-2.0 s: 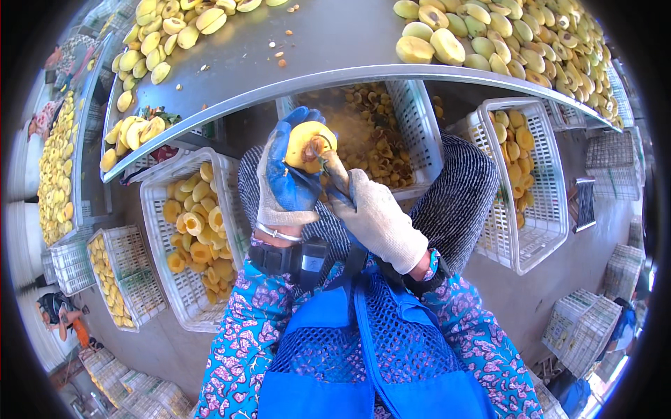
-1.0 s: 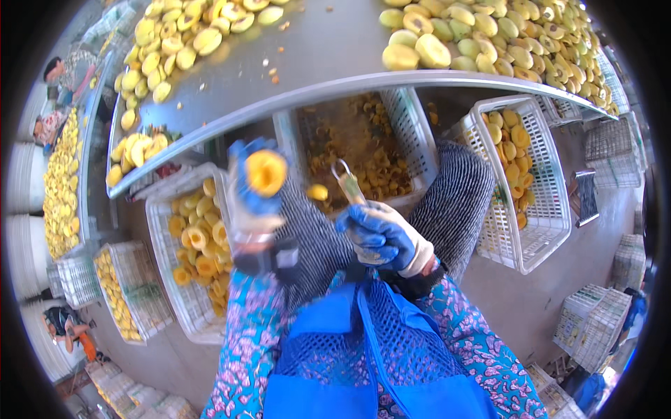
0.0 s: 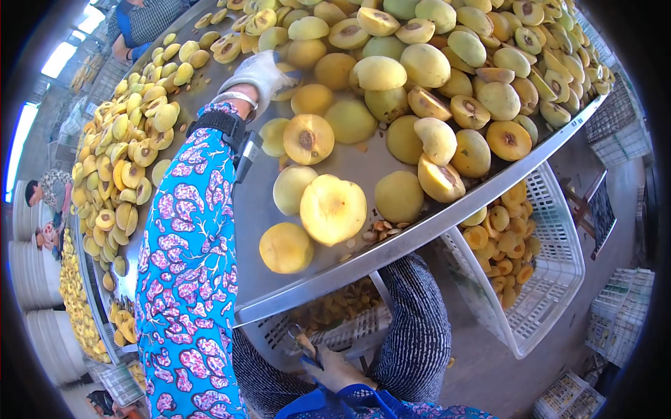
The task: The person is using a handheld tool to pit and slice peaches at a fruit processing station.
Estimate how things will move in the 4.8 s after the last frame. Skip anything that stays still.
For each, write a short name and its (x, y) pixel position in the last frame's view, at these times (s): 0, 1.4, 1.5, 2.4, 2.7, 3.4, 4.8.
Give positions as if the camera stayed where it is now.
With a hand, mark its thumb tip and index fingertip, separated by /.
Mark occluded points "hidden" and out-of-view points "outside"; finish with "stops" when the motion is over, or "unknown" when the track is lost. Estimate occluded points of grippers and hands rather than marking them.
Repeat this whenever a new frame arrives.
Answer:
pitting tool with metal loop: (304, 343) (273, 376) (274, 375) (281, 399) (314, 340) (96, 229) (98, 177)
yellow peach half: hidden (246, 370) (248, 369) (279, 364) (226, 351) hidden hidden
heap of peach halves: (128, 147) (128, 147) (128, 147) (128, 147) (128, 147) (128, 147) (144, 205)
left hand: (296, 74)/(277, 62) (208, 358)/(230, 349) (210, 358)/(231, 348) (260, 349)/(258, 341) (187, 341)/(204, 331) (82, 312)/(77, 300) (106, 190)/(106, 185)
right hand: (305, 358)/(316, 351) (282, 392)/(295, 381) (284, 393)/(296, 381) (295, 403)/(290, 416) (317, 355)/(331, 345) (112, 254)/(119, 239) (96, 176)/(103, 170)

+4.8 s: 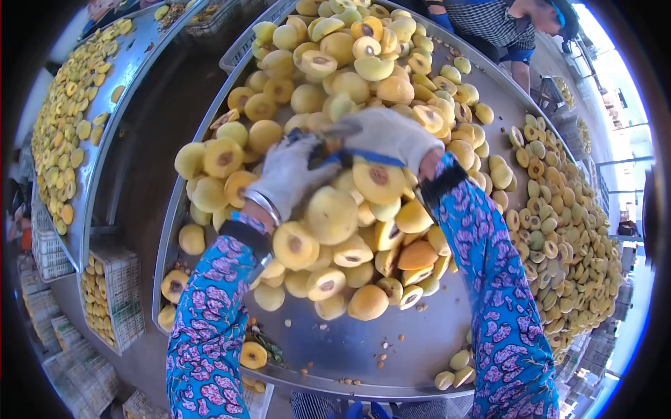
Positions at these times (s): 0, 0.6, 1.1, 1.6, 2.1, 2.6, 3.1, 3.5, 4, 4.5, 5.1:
pitting tool with metal loop: (341, 132) (359, 186) (219, 154) (382, 290) (383, 234) (419, 217) (342, 166) (246, 187) (380, 234) (469, 319) (366, 412)
heap of peach halves: (335, 209) (307, 272) (302, 274) (369, 316) (362, 320) (383, 317) stops
peach half with dark pit: hidden hidden hidden (347, 186) (347, 186) (347, 186) (351, 197) (249, 224) (221, 297) hidden hidden
yellow peach half: hidden hidden hidden hidden (226, 295) (226, 295) (226, 295) (234, 294) (272, 301) (254, 298) (365, 417)
left hand: (336, 165)/(327, 139) (253, 201)/(243, 175) (254, 189)/(231, 165) (373, 334)/(369, 296) (218, 223)/(199, 188) (335, 308)/(335, 276) (238, 283)/(224, 249) (249, 308)/(239, 273) (287, 314)/(282, 286) (263, 299)/(260, 273) (365, 413)/(372, 402)
right hand: (351, 140)/(354, 131) (373, 204)/(366, 186) (238, 159)/(245, 148) (403, 297)/(395, 277) (406, 240)/(400, 216) (415, 238)/(420, 215) (355, 183)/(353, 166) (252, 207)/(257, 187) (377, 256)/(365, 229) (464, 337)/(457, 308) (357, 416)/(373, 409)

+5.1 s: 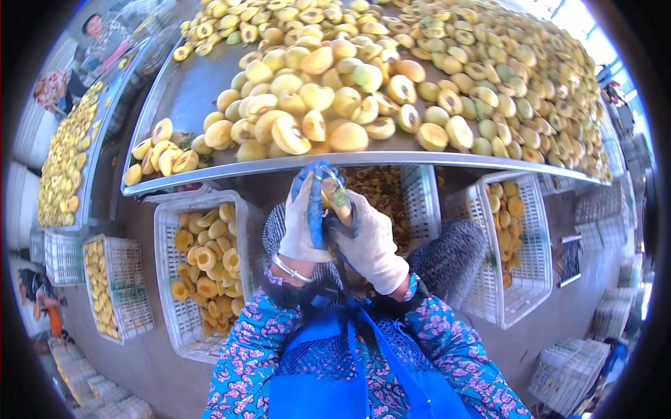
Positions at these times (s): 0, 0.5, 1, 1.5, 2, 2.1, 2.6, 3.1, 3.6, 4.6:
pitting tool with metal loop: (339, 201) (388, 228) (356, 237) (349, 236) (351, 233) (349, 234) (356, 222) (362, 234) (361, 248) (362, 255)
yellow peach half: (327, 190) (331, 223) (339, 226) (336, 230) (341, 226) (341, 227) (343, 215) (349, 221) (356, 232) (363, 238)
left hand: (317, 171)/(325, 160) (303, 187)/(334, 187) (312, 191)/(342, 194) (321, 192)/(340, 201) (332, 188)/(341, 201) (332, 190)/(343, 202) (333, 195)/(346, 188) (329, 185)/(353, 191) (357, 194)/(361, 205) (373, 203)/(372, 215)
right hand: (332, 220)/(342, 187) (373, 256)/(375, 244) (361, 263)/(377, 231) (369, 256)/(375, 232) (368, 252)/(376, 233) (368, 253)/(376, 239) (354, 238)/(365, 227) (360, 252)/(375, 247) (358, 264)/(368, 260) (361, 268)/(354, 276)

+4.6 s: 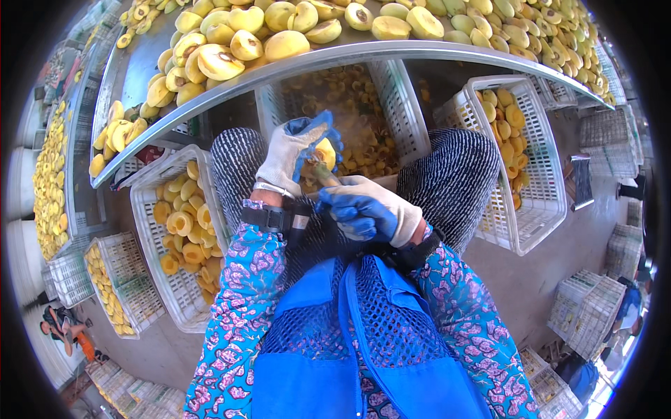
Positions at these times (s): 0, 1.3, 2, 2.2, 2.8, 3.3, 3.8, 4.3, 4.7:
pitting tool with metal loop: (324, 175) (335, 163) (320, 140) (318, 140) (314, 166) (304, 183) (299, 205) (321, 139) (337, 167)
large peach half with split pit: (219, 63) (202, 59) (281, 150) (285, 173) (281, 157) (289, 162) (292, 173) (253, 141) (197, 172)
left hand: (326, 113)/(330, 127) (212, 56)/(190, 60) (243, 147)/(274, 124) (236, 132)/(287, 128) (249, 152)/(272, 136) (260, 145)/(283, 135) (279, 165)/(284, 159) (256, 140)/(234, 122) (209, 172)/(187, 151)
right hand: (325, 190)/(320, 203) (329, 176)/(336, 179) (312, 147)/(305, 158) (310, 164)/(312, 171) (311, 190)/(331, 184) (300, 205)/(314, 199) (298, 208)/(302, 221) (330, 176)/(317, 179) (341, 182)/(349, 176)

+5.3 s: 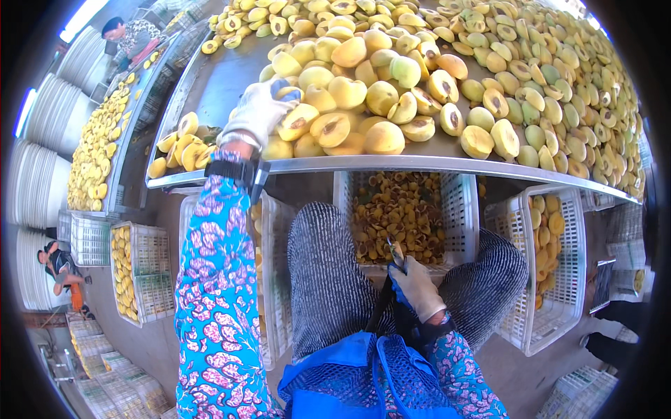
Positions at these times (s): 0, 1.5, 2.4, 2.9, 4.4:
pitting tool with metal loop: (397, 256) (360, 266) (382, 259) (399, 253) (344, 238)
yellow peach half: (287, 95) (359, 243) (357, 253) (346, 228) hidden
left hand: (285, 99)/(278, 79) (340, 217)/(356, 216) (350, 241)/(355, 244) (369, 228)/(363, 208) (289, 194)/(325, 186)
right hand: (393, 266)/(402, 267) (356, 287)/(369, 281) (353, 270)/(354, 272) (386, 307)/(376, 293) (341, 264)/(358, 251)

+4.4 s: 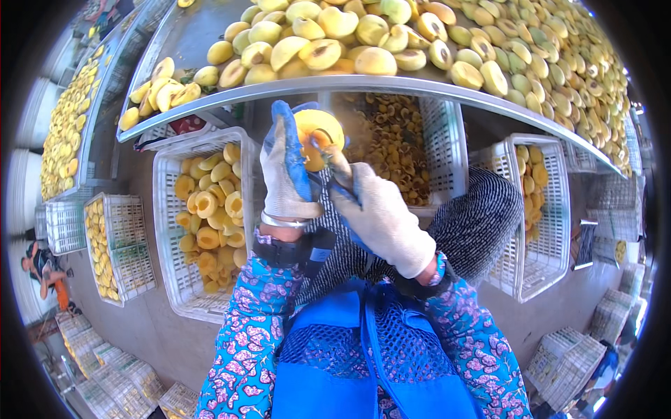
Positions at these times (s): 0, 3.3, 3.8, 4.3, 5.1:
pitting tool with metal loop: (337, 162) (366, 190) (387, 181) (407, 165) (400, 191)
yellow peach half: hidden hidden (223, 46) (388, 163) (380, 157)
left hand: (278, 112)/(315, 108) (245, 19)/(242, 10) (241, 37)/(238, 26) (372, 151)/(386, 134) (367, 132)/(394, 127)
right hand: (336, 190)/(352, 177) (361, 200)/(361, 198) (380, 187)/(378, 197) (391, 166)/(376, 167) (394, 211)/(404, 208)

